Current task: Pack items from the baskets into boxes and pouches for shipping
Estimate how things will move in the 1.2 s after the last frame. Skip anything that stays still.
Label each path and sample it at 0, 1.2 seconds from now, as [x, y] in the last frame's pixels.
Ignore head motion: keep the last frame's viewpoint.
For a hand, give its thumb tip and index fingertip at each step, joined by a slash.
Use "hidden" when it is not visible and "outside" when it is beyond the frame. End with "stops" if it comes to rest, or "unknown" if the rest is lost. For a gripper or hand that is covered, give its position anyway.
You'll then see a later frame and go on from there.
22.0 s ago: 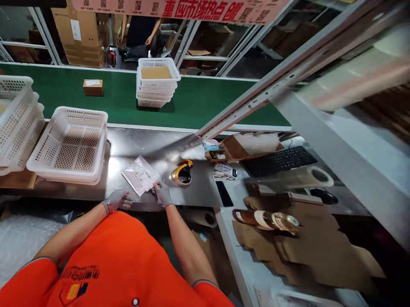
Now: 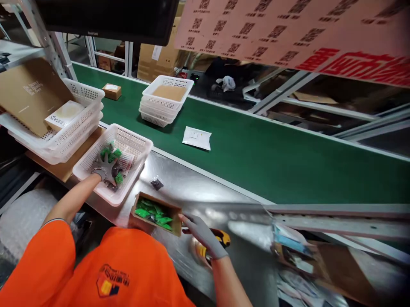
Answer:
bunch of green packets: [154, 215] [164, 225]
bunch of green and clear packets: [109, 164] [152, 203]
small dark packet: [156, 183] [177, 201]
left hand: [115, 185]/[113, 162] [146, 203]/[145, 198]
right hand: [180, 213]/[177, 219] [179, 207]/[175, 200]

